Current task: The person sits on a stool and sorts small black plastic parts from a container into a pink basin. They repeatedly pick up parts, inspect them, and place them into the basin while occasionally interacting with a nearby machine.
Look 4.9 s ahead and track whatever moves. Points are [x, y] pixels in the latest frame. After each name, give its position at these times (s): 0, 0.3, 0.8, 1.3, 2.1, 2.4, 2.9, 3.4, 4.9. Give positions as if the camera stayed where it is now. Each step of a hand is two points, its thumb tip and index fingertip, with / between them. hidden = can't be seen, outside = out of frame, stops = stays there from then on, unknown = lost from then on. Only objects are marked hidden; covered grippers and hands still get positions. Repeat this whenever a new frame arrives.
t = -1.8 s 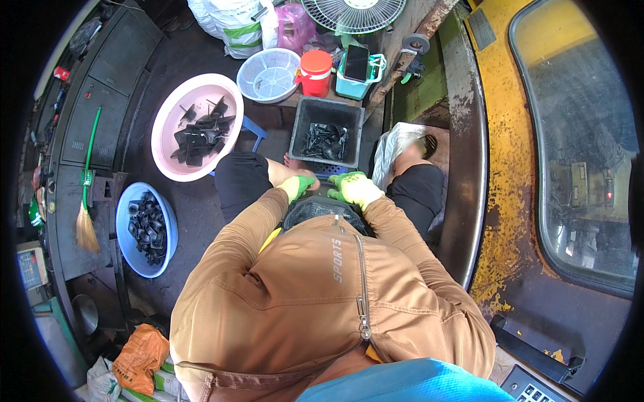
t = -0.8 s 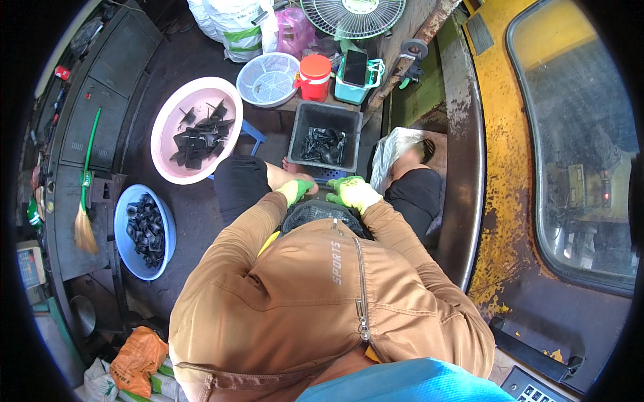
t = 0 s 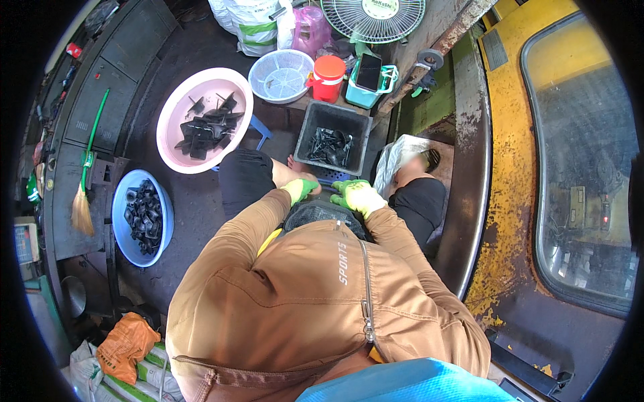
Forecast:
left hand: [315, 193]/[308, 195] [315, 193]/[308, 194] [309, 200]/[307, 193] [301, 202]/[305, 192] [308, 198]/[306, 194] [302, 201]/[306, 193] [309, 199]/[306, 193] [309, 198]/[305, 193] [317, 189]/[311, 195]
right hand: [332, 200]/[336, 186] [332, 199]/[337, 186] [332, 199]/[336, 185] [332, 200]/[336, 186] [332, 200]/[336, 187] [333, 198]/[337, 189] [332, 200]/[337, 188] [333, 199]/[337, 186] [461, 211]/[487, 192]

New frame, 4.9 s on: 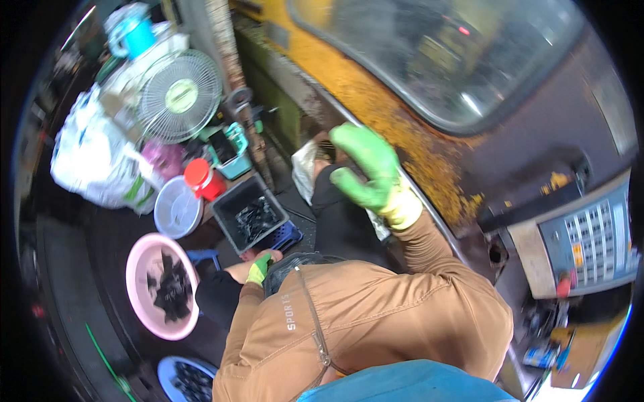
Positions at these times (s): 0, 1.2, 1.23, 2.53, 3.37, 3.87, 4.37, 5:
yellow sliding machine door with window: [468, 65] outside outside outside outside outside outside outside
black plastic horn-shaped part: hidden hidden hidden [496, 20] [508, 15] [261, 88] [180, 285] hidden
left hand: [274, 257]/[275, 265] [264, 254]/[269, 257] [262, 254]/[267, 256] [294, 194]/[291, 183] [276, 183]/[278, 174] [249, 111]/[255, 101] [195, 293]/[191, 292] [171, 247]/[168, 243]
right hand: [340, 178]/[340, 146] [374, 26]/[370, 30] [361, 21]/[359, 26] [489, 22]/[494, 24] [503, 24]/[508, 28] [308, 88]/[278, 85] [321, 22]/[326, 16] [357, 46]/[363, 41]

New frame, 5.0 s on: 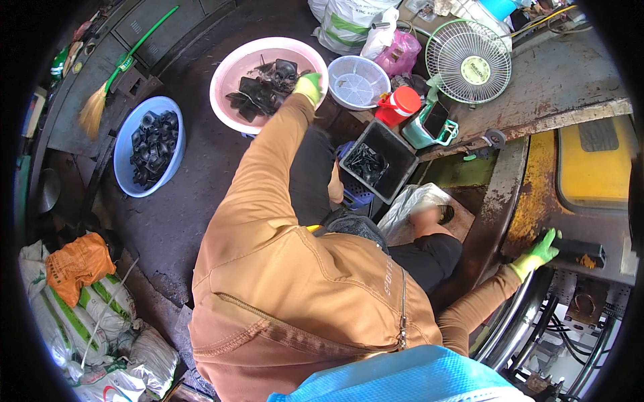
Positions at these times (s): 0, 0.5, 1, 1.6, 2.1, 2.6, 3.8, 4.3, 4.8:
yellow sliding machine door with window: [594, 186] [586, 262] [583, 300] stops
left hand: [321, 86]/[322, 81] [345, 201]/[351, 189] [356, 205]/[361, 197] [341, 197]/[333, 199] [337, 198]/[330, 198] [334, 198]/[327, 196] [331, 196]/[326, 195] [335, 196]/[330, 194] [330, 202]/[336, 199]
right hand: [551, 229]/[554, 231] [546, 288]/[557, 318] [527, 326]/[539, 354] stops

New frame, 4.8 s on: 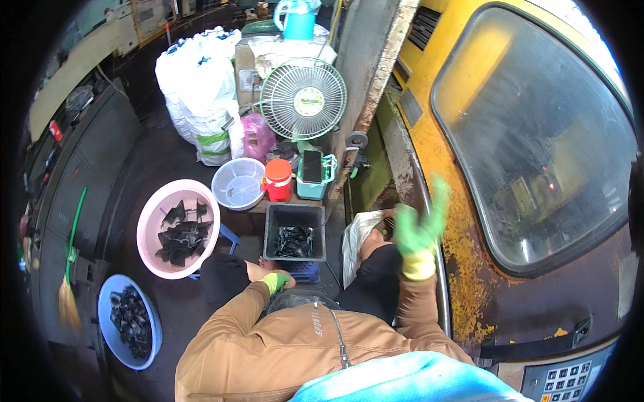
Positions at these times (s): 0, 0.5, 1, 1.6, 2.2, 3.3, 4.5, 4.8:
left hand: [284, 292]/[288, 286] [211, 263]/[203, 258] [210, 189]/[244, 177] [222, 314]/[202, 302] [237, 308]/[220, 311] [225, 322]/[224, 327] [231, 324]/[229, 327] [230, 326]/[228, 329]
right hand: [403, 220]/[423, 185] [315, 237]/[314, 219] [310, 240]/[310, 223] [313, 239]/[312, 221] [321, 249]/[319, 231] [308, 247]/[305, 231] [298, 253]/[297, 242] [298, 253]/[297, 243]

